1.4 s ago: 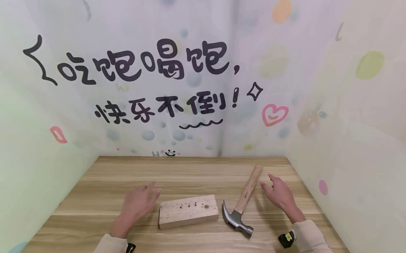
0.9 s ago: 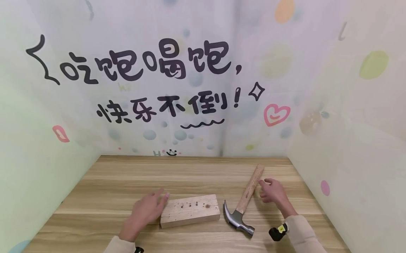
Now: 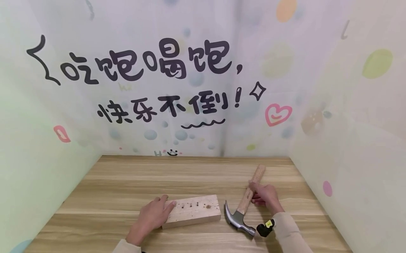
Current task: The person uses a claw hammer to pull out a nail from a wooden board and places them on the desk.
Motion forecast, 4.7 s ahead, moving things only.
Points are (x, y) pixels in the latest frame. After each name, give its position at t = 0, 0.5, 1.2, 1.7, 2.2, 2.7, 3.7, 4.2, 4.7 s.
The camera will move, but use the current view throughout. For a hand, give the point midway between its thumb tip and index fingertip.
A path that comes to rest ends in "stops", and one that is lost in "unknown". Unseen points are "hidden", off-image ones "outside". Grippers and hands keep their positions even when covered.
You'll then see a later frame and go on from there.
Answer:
claw hammer with wooden handle: (247, 200) (247, 199) (251, 199) (251, 196) (253, 195) (253, 193) (224, 183) (213, 183) (208, 181)
wooden board: (191, 210) (191, 210) (192, 208) (195, 206) (199, 206) (204, 207) (211, 207) stops
left hand: (171, 199) (172, 198) (173, 191) (177, 186) (187, 181) (192, 180) (207, 179) (206, 181) (204, 189)
right hand: (250, 188) (250, 189) (254, 184) (252, 178) (253, 178) (248, 179) (209, 177) (197, 182) (192, 181)

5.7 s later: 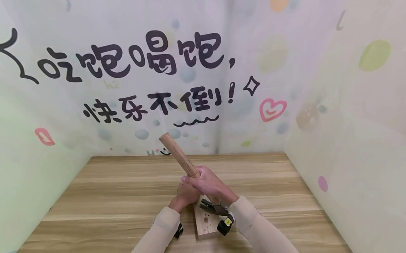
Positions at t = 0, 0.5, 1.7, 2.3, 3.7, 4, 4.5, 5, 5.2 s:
claw hammer with wooden handle: (202, 183) (204, 182) (209, 182) (217, 180) (234, 175) (232, 174) (231, 173) (228, 173) (227, 174)
small metal nail: hidden hidden hidden hidden (212, 196) (210, 195) (208, 195) (204, 195) (203, 195)
left hand: (201, 188) (201, 183) (201, 179) (202, 180) (197, 176) (196, 178) (202, 188) (206, 198) (204, 197)
right hand: (185, 182) (187, 180) (195, 180) (206, 180) (223, 169) (222, 168) (220, 166) (217, 166) (216, 167)

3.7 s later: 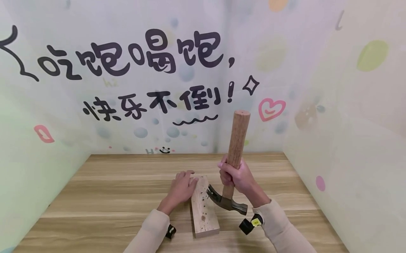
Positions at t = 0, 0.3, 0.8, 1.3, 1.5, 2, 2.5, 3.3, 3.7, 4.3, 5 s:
claw hammer with wooden handle: (232, 174) (230, 173) (228, 172) (226, 172) (225, 172) (222, 175) (217, 180) stops
small metal nail: (208, 193) (207, 192) (205, 192) (202, 193) (201, 193) (198, 193) (181, 193) (172, 197) hidden hidden hidden
left hand: (196, 175) (195, 177) (200, 187) (204, 196) (202, 196) (198, 194) (182, 194) (170, 198) (172, 198) (185, 182) (195, 178)
right hand: (221, 168) (219, 167) (217, 165) (215, 165) (214, 165) (210, 169) (206, 174) (202, 177) (202, 178) (201, 178) (204, 175)

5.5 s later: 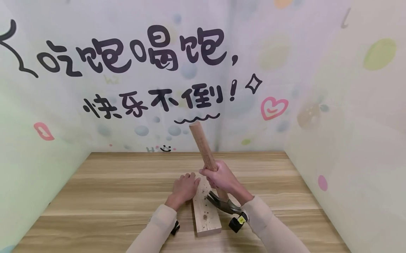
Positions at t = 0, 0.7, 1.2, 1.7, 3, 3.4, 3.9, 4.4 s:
claw hammer with wooden handle: (214, 176) (196, 176) (199, 174) (201, 174) (203, 175) (206, 174) (213, 175) (220, 178)
right hand: (201, 173) (184, 179) (185, 172) (185, 172) (188, 172) (191, 172) (200, 174) (209, 176)

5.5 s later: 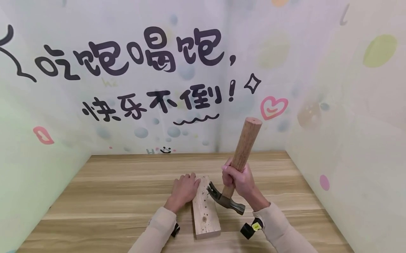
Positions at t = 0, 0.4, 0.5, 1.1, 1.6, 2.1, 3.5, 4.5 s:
claw hammer with wooden handle: (235, 174) (233, 174) (233, 174) (230, 174) (230, 175) (231, 175) (226, 177) (220, 178)
small metal nail: (209, 190) (207, 191) (206, 191) (202, 192) (202, 192) (202, 191) (181, 181) (166, 188)
left hand: (196, 178) (197, 177) (199, 179) (204, 193) (203, 196) (202, 195) (181, 182) (166, 192)
right hand: (225, 170) (225, 169) (225, 169) (221, 169) (220, 170) (222, 169) (214, 170) (209, 172)

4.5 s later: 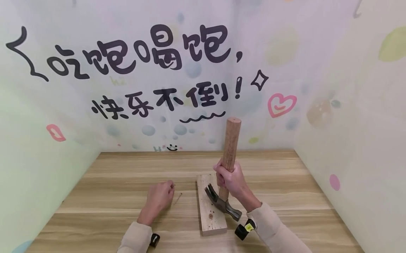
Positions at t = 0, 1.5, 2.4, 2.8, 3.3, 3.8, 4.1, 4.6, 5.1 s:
claw hammer with wooden handle: (226, 176) (224, 179) (225, 178) (225, 179) (226, 178) (227, 176) (223, 173) (210, 170) (208, 169)
small metal nail: (173, 186) (175, 191) (175, 192) stops
left hand: (173, 189) (174, 193) (174, 193) (178, 191) (195, 177) (202, 176) stops
right hand: (215, 169) (211, 174) (212, 174) (213, 175) (214, 175) (215, 173) (210, 170) (199, 166) (194, 163)

